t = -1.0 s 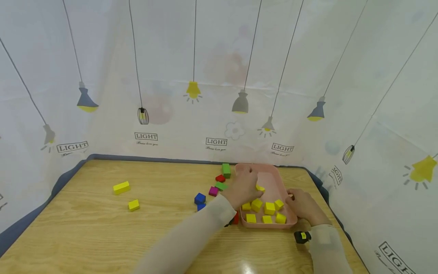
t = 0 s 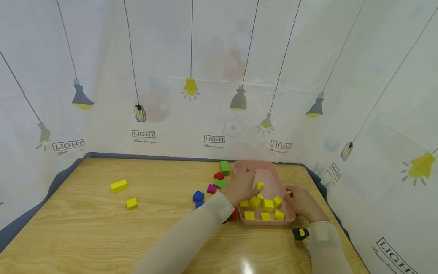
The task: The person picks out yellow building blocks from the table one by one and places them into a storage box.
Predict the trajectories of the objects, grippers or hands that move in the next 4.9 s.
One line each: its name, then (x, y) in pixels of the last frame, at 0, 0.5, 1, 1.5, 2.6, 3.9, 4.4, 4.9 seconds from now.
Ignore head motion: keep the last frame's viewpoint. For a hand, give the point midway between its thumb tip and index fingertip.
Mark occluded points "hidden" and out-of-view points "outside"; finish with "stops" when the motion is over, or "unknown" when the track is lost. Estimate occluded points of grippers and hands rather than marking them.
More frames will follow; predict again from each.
long yellow rectangular block: (119, 186) (119, 186) (119, 186) (119, 186) (127, 181) (129, 180) (134, 179) (148, 175)
left hand: (256, 180) (227, 175) (197, 170) (160, 167) (139, 179) (137, 179) (141, 176) (156, 173)

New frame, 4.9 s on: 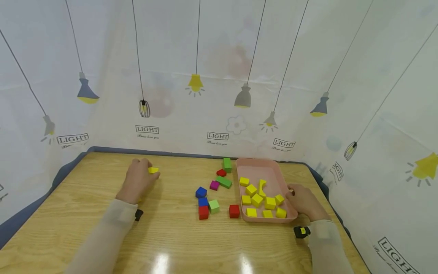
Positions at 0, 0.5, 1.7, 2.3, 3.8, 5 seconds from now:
long yellow rectangular block: (151, 170) (178, 169) (261, 181) hidden (269, 193) (269, 193)
left hand: (159, 169) (186, 167) (261, 179) (274, 186) (201, 178) (147, 193)

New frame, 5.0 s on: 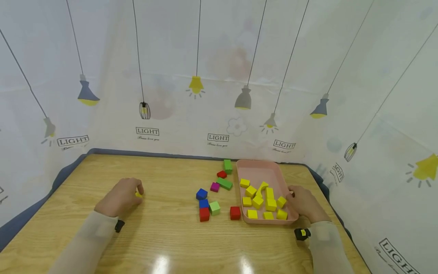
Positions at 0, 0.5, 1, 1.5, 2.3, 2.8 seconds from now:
small yellow cube block: (138, 194) (140, 194) (142, 191) (147, 187) (169, 179) (201, 172)
left hand: (147, 194) (148, 193) (150, 189) (155, 186) (176, 177) (203, 172)

